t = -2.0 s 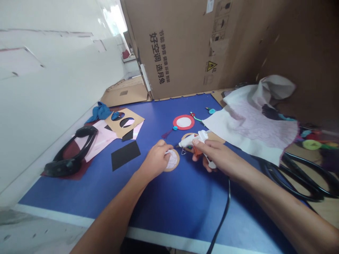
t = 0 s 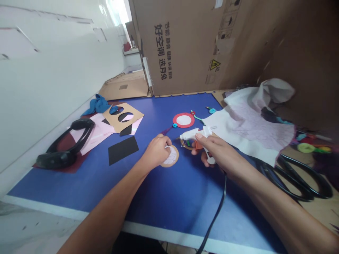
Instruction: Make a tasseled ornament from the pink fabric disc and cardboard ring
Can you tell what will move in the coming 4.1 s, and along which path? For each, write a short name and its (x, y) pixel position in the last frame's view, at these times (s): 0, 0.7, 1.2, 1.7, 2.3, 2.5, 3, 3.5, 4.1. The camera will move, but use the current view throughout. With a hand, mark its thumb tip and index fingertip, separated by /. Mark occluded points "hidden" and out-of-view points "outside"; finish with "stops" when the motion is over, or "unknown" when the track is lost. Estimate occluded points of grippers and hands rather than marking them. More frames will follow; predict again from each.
white hot glue gun: (198, 135) (196, 138) (197, 136) (198, 136) (198, 136) (196, 134) (188, 132) (141, 133) (139, 134)
left hand: (165, 149)/(171, 147) (165, 149)/(170, 147) (162, 143)/(166, 139) (163, 148)/(170, 145) (161, 145)/(160, 142) (164, 142)/(163, 145) (190, 166)/(187, 165) (144, 152)/(142, 155) (135, 149)/(133, 153)
right hand: (193, 133)/(193, 147) (192, 135)/(192, 149) (192, 134)/(193, 149) (193, 135)/(193, 150) (191, 135)/(191, 147) (192, 135)/(186, 142) (191, 134)/(177, 142) (173, 157)/(171, 155) (174, 154)/(174, 157)

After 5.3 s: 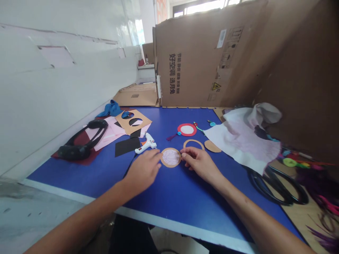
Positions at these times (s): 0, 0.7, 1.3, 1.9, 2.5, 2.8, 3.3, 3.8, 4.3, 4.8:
pink fabric disc on cardboard ring: (171, 157) (180, 181) (171, 208) (172, 139) (182, 124) (182, 125) (186, 127) (185, 129) stops
left hand: (158, 164)/(163, 157) (163, 197)/(174, 193) (173, 227)/(175, 237) (179, 149)/(174, 154) (186, 129)/(184, 132) (183, 128)/(182, 131) (185, 128)/(183, 131) (181, 126)/(180, 132) (182, 127)/(177, 133) (183, 128)/(180, 133)
right hand: (182, 155)/(179, 155) (178, 169)/(176, 166) (167, 195)/(170, 183) (198, 133)/(188, 141) (187, 127)/(189, 132) (191, 127)/(189, 134) (187, 132)/(190, 137) (186, 134)/(188, 138) (185, 135)/(187, 139) (191, 129)/(190, 135)

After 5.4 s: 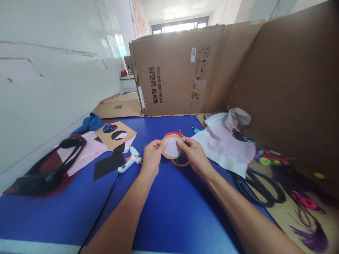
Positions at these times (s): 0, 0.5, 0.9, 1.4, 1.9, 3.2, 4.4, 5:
pink fabric disc on cardboard ring: (172, 147) (175, 151) (176, 152) (175, 150) (174, 144) (160, 138) (173, 158) (174, 158)
left hand: (168, 142)/(167, 146) (172, 144)/(170, 149) (174, 145)/(172, 150) (172, 144)/(169, 148) (175, 145)/(172, 147) (160, 138)/(159, 139) (171, 147)/(170, 150) (174, 148)/(172, 152)
right hand: (176, 140)/(176, 145) (175, 141)/(176, 144) (174, 141)/(176, 145) (177, 140)/(179, 145) (177, 140)/(181, 144) (181, 137)/(184, 134) (171, 151)/(174, 152) (172, 148)/(175, 151)

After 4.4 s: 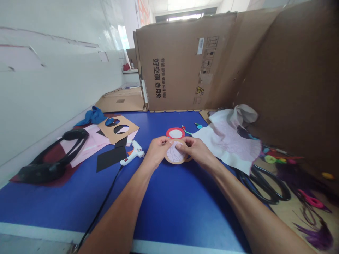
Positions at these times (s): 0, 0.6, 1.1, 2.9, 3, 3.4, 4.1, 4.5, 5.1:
large pink and white cloth: (231, 138) (231, 138) (231, 138) hidden (283, 118) (280, 140) stops

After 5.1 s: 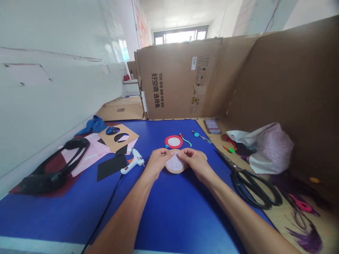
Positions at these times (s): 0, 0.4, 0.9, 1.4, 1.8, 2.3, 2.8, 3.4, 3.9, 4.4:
pink fabric disc on cardboard ring: (176, 162) (177, 159) (177, 157) (175, 153) (175, 151) (161, 140) (156, 137) (153, 136) stops
left hand: (176, 152)/(173, 156) (175, 149)/(172, 155) (175, 150)/(171, 155) (174, 150)/(173, 153) (173, 149)/(172, 150) (159, 142)/(160, 141) (155, 141)/(155, 139) stops
right hand: (176, 153)/(180, 156) (178, 151)/(181, 154) (180, 149)/(182, 152) (180, 149)/(182, 152) (178, 150)/(180, 154) (175, 153)/(177, 155) (164, 176)/(162, 178) (164, 176)/(162, 178) (169, 169)/(167, 171) (185, 141)/(186, 142)

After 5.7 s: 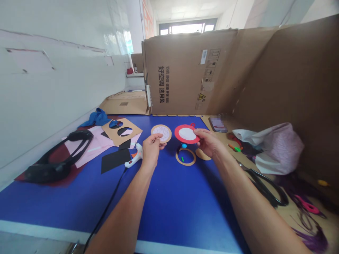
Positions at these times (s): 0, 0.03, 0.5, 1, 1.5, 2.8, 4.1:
pink fabric disc on cardboard ring: (161, 134) (162, 134) (168, 137) stops
red round ornament with tassel: (187, 134) (187, 134) (182, 138) (181, 138) (180, 139) (178, 137) (178, 135)
left hand: (160, 138)/(163, 135) (161, 139)/(164, 136) (172, 142)/(173, 142) (177, 144)/(175, 143) (175, 144)/(174, 144) stops
right hand: (193, 132)/(196, 132) (193, 133)/(196, 133) (188, 136)/(190, 136) (187, 137)/(188, 136) (185, 137)/(188, 137) (183, 136)/(185, 134) (184, 135)/(185, 132)

